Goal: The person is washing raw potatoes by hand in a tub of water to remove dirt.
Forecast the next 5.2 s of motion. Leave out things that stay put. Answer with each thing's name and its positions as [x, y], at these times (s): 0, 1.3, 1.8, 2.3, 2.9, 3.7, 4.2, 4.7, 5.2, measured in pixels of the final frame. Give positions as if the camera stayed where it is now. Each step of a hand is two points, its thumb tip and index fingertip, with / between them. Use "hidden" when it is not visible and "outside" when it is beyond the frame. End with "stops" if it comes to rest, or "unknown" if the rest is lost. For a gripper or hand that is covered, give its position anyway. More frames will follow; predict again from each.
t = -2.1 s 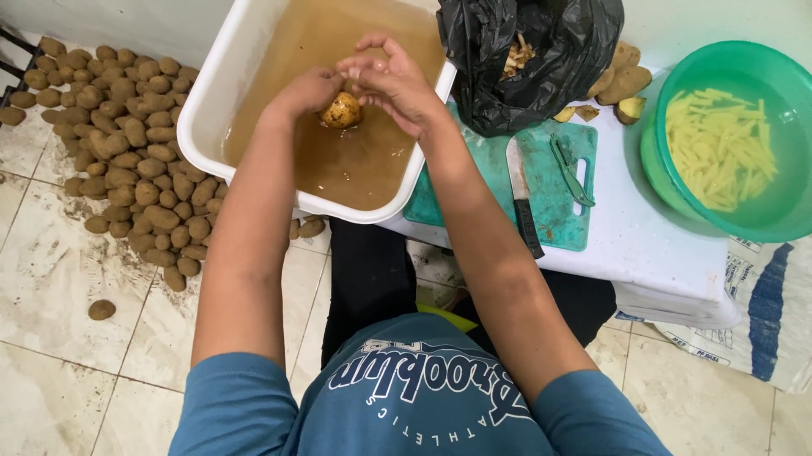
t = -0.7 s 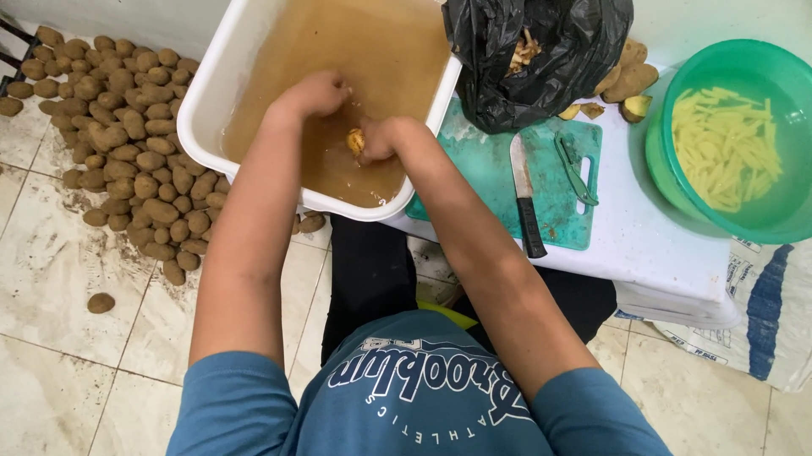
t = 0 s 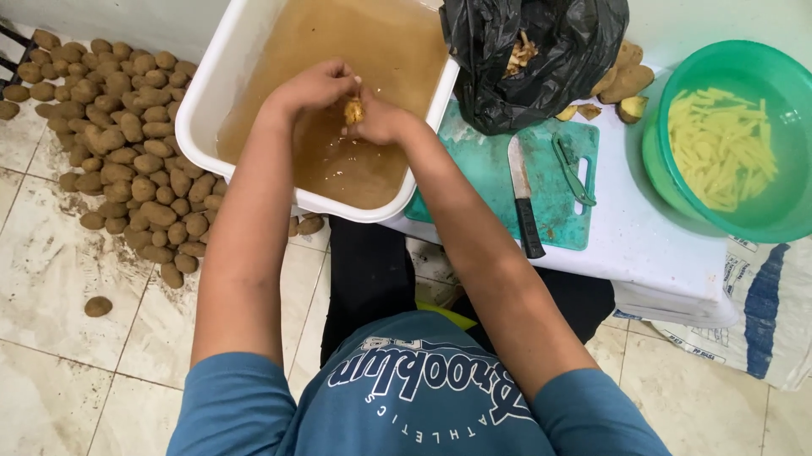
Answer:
brown and yellow potato: [353, 111] [365, 113] [372, 108] [359, 97] [359, 99] [343, 90] [347, 100] [348, 111] [346, 113]
left hand: [357, 80]/[350, 87] [359, 80]/[352, 90] [379, 95]/[379, 81] [369, 117]/[373, 77] [371, 110]/[359, 102] [338, 51]/[339, 91] [353, 70]/[340, 95] [356, 85]/[348, 111] [352, 80]/[343, 106]
right hand: [342, 133]/[357, 78] [358, 74]/[347, 93] [374, 43]/[375, 72] [377, 45]/[382, 70] [363, 53]/[374, 75] [361, 79]/[360, 85] [345, 106]/[362, 104] [356, 126]/[374, 121] [350, 125]/[369, 116]

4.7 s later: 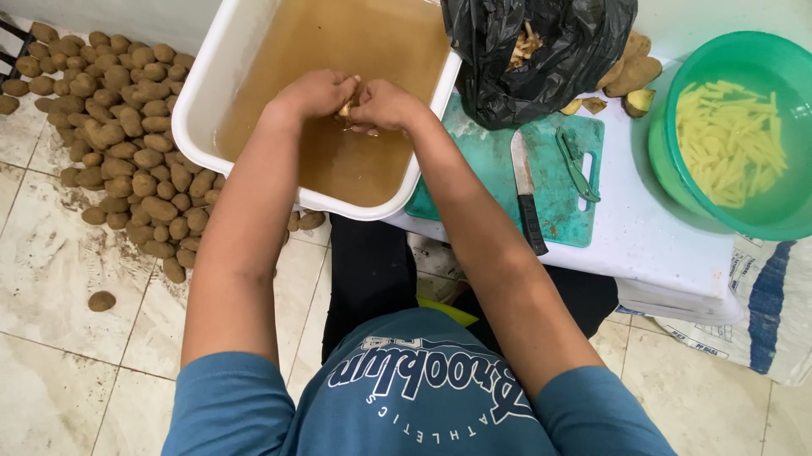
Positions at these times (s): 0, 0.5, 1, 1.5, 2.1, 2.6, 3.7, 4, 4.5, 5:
brown and yellow potato: [348, 105] [345, 107] [346, 109] [346, 105] [346, 99] [345, 99] [348, 114] [337, 123] [349, 96] [338, 87]
left hand: [356, 78]/[348, 104] [351, 73]/[342, 100] [351, 77]/[343, 103] [356, 95]/[343, 123] [347, 76]/[356, 98] [347, 69]/[353, 93] [351, 85]/[347, 109] [353, 106]/[344, 125] [351, 65]/[360, 84] [343, 38]/[347, 74]
right hand: [355, 120]/[373, 116] [350, 120]/[369, 110] [363, 115]/[364, 108] [353, 79]/[353, 84] [336, 120]/[357, 86] [338, 109]/[355, 91] [356, 108]/[355, 104] [362, 78]/[358, 80] [336, 107]/[356, 84] [336, 100]/[345, 75]

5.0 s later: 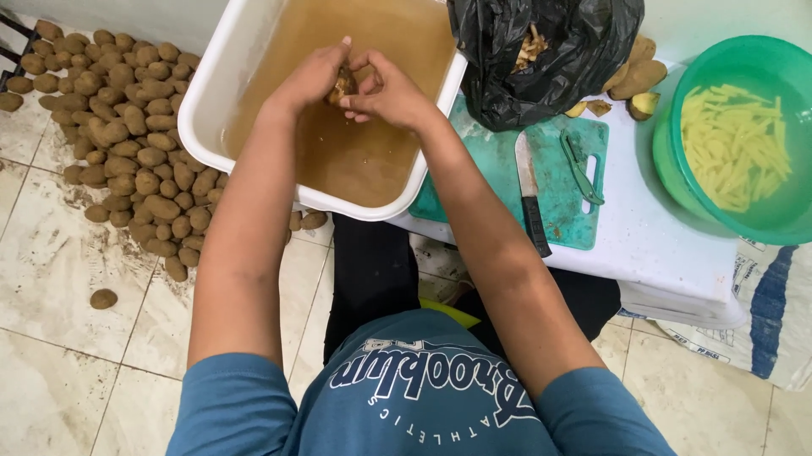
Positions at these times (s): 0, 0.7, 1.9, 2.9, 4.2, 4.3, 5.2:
brown and yellow potato: [343, 87] [345, 98] [346, 96] [338, 126] [358, 82] stops
left hand: [349, 39]/[351, 74] [356, 46]/[352, 80] [352, 46]/[357, 82] [360, 92]/[352, 124] [323, 10]/[357, 19] stops
right hand: [341, 101]/[349, 75] [344, 100]/[359, 82] [354, 108]/[358, 82] [358, 97]/[353, 99] [341, 102]/[344, 47] stops

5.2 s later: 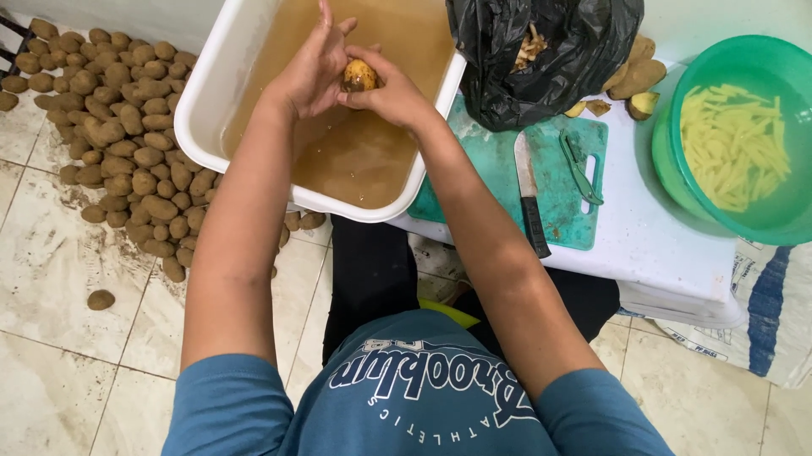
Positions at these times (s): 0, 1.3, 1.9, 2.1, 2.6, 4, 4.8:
left hand: [316, 6]/[355, 20] outside/[360, 17] outside/[369, 17] outside/[367, 19] [302, 0]/[368, 18] [322, 3]/[370, 38] [362, 44]/[366, 55]
right hand: [340, 98]/[339, 49] [350, 68]/[341, 48] [349, 88]/[343, 53] [350, 66]/[343, 51] [345, 93]/[340, 50] [340, 92]/[347, 52] [354, 102]/[354, 50]

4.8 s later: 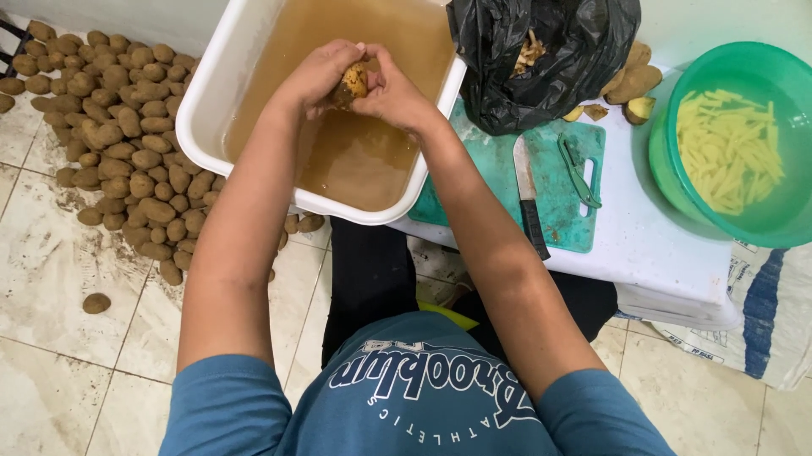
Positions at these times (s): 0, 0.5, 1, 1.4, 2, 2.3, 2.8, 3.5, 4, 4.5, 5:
brown and yellow potato: [351, 84] [353, 84] [352, 86] [350, 81] [352, 86] [350, 105] [338, 122] [340, 118] [340, 89] [337, 104] [337, 101]
left hand: [363, 48]/[367, 60] [362, 49]/[365, 61] [358, 56]/[364, 66] [358, 48]/[361, 59] [359, 40]/[359, 62] [360, 68]/[351, 89] [350, 92]/[346, 110] [355, 88]/[344, 107] [338, 61]/[355, 67] [339, 66]/[340, 82] [339, 63]/[343, 77]
right hand: [355, 106]/[355, 54] [352, 102]/[358, 64] [348, 106]/[353, 65] [350, 98]/[353, 58] [352, 72]/[360, 66] [357, 72]/[367, 84] [367, 85]/[359, 74] [362, 94]/[359, 86] [354, 72]/[376, 86] [367, 150]/[364, 156] [353, 151]/[357, 148]

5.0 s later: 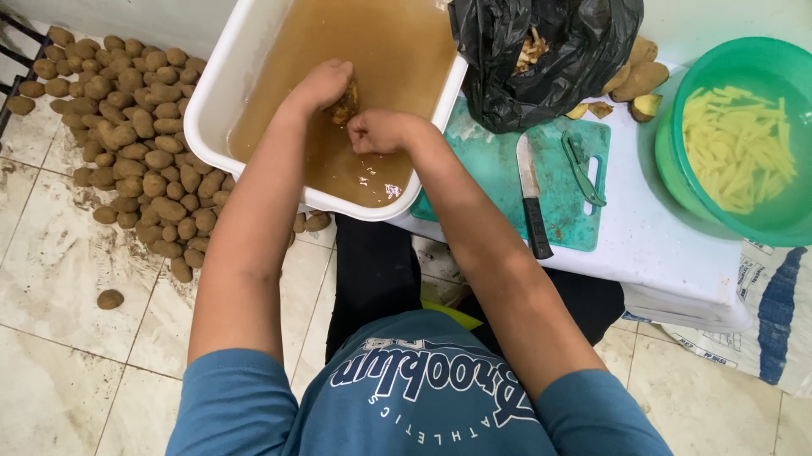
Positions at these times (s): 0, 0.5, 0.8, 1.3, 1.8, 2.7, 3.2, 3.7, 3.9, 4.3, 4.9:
brown and yellow potato: [343, 103] [343, 103] [343, 103] [339, 105] [342, 106] [361, 87] [361, 77] stops
left hand: [344, 65]/[348, 79] [343, 64]/[343, 80] [343, 63]/[343, 82] [343, 71]/[344, 88] [341, 65]/[342, 81] [355, 46]/[355, 79] [351, 31]/[338, 60] [341, 25]/[331, 56] [343, 27]/[331, 58] stops
right hand: [358, 151]/[362, 149] [362, 148]/[360, 152] [372, 144]/[380, 142] [334, 118]/[356, 116] [363, 130]/[369, 118] [347, 108]/[362, 74] [341, 97]/[353, 53] [350, 78]/[352, 48] [353, 71]/[346, 52] [359, 92]/[348, 58] [352, 89]/[349, 60]

